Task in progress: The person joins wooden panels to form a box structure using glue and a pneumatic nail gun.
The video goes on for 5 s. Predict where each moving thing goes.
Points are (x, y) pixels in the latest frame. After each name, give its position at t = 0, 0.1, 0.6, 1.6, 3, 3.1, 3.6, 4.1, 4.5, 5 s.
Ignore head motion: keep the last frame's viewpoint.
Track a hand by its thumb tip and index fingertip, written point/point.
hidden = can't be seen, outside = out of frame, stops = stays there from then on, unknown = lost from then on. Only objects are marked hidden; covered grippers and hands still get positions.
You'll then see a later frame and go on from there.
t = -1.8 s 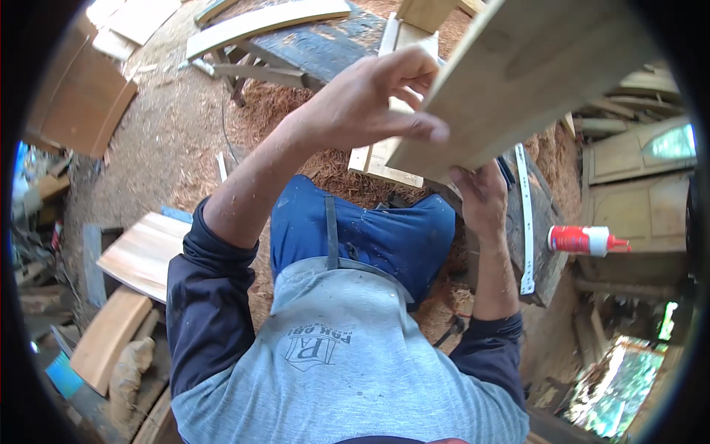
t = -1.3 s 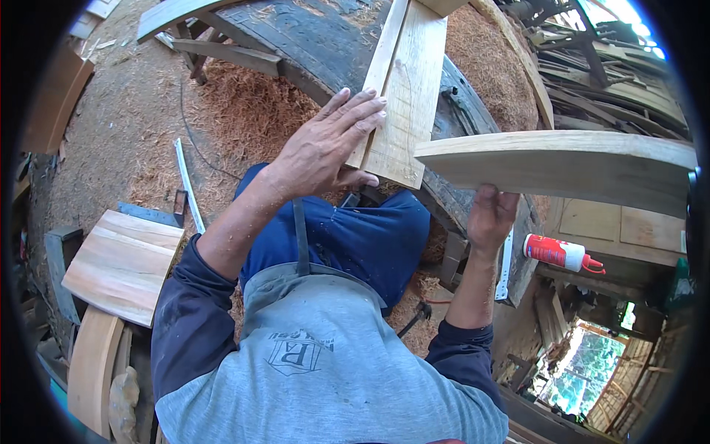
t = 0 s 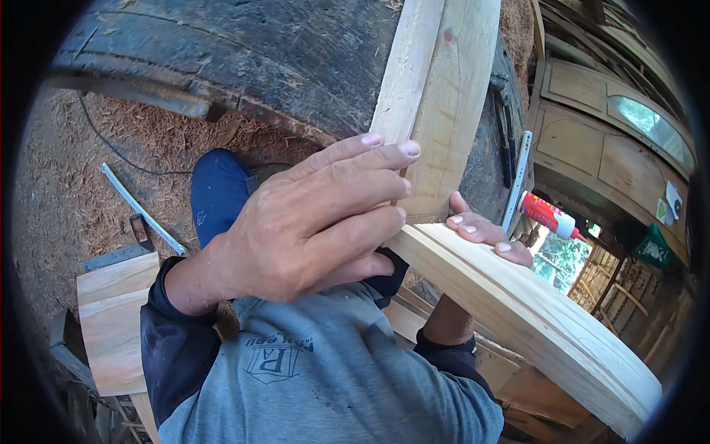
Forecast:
left hand: (382, 279)/(405, 215) (386, 276)/(402, 216) (373, 245)/(384, 227) (377, 257)/(379, 231) (359, 265)/(386, 226) (359, 269)/(385, 230) (359, 274)/(388, 235) (352, 281)/(385, 236) (358, 279)/(385, 237) (356, 271)/(386, 231)
right hand: (512, 277)/(502, 251) (510, 278)/(498, 253) (498, 269)/(493, 259) (492, 270)/(486, 250) (500, 276)/(483, 247) stops

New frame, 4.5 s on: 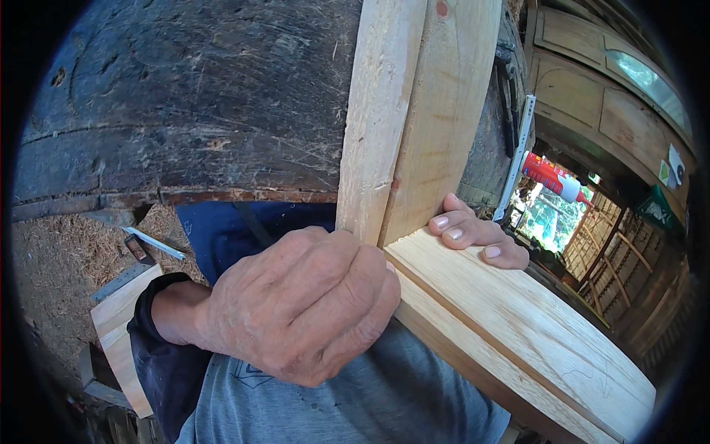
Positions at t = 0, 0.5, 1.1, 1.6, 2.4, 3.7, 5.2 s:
short grooved wooden panel: (527, 333) (528, 333) (616, 278) (608, 222) outside (485, 388) (482, 385)
left hand: (354, 308)/(377, 269) (351, 300)/(377, 265) (498, 323)/(515, 313) (487, 299)/(532, 267) (469, 436)/(479, 387) (486, 414)/(482, 391) (483, 399)/(486, 385)
right hand: (499, 274)/(491, 254) (504, 276)/(490, 251) (454, 210)/(475, 173) (424, 207)/(463, 169) (417, 245)/(448, 208) (404, 236)/(425, 215) (412, 237)/(425, 217)

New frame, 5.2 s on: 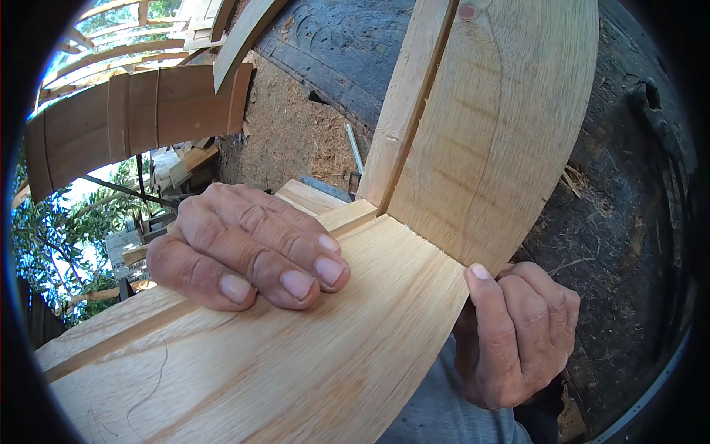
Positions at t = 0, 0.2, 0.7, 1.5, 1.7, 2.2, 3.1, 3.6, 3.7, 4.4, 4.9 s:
short grooved wooden panel: (250, 355) (256, 348) (260, 344) (213, 313) (207, 147) (272, 214) (314, 208) (345, 310) (340, 318) (369, 220) (355, 271)
pneumatic nail gun: (522, 254) (522, 254) (522, 254) (522, 254) (522, 254) (522, 254) (536, 295) (452, 274) (443, 269) (410, 259) (411, 256)
left hand: (222, 308)/(235, 296) (213, 302)/(234, 292) (206, 298)/(229, 292) (177, 277)/(217, 249) (174, 201)/(176, 157) (262, 241)/(237, 193) (370, 266)/(343, 137) (284, 270)/(258, 224) (266, 291)/(227, 219) (209, 231)/(153, 151) (224, 302)/(133, 202)
right hand: (460, 290)/(477, 269) (458, 288)/(477, 266) (455, 291)/(477, 267) (447, 296)/(509, 240) (453, 377)/(503, 360) (528, 256)/(542, 250) (572, 288)/(557, 284) (496, 263)/(464, 244) (485, 257)/(451, 243) (451, 241)/(420, 232) (451, 232)/(420, 226)

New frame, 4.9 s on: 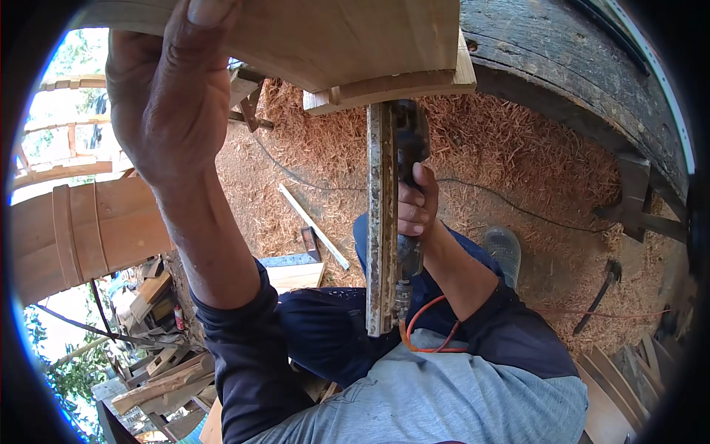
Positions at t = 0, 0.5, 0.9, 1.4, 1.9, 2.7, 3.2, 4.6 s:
short grooved wooden panel: (327, 33) (326, 38) (329, 40) (330, 45) (311, 9) (101, 115) (151, 43) (236, 27)
pneumatic nail gun: (396, 205) (397, 206) (396, 206) (397, 205) (405, 194) hidden hidden (539, 172)
right hand: (420, 165)/(387, 164) (422, 168)/(390, 169) (417, 168)/(382, 160) (423, 167)/(399, 173) (437, 158)/(390, 148) (479, 183)/(479, 163) (491, 208)/(490, 193) (548, 170)/(525, 168)

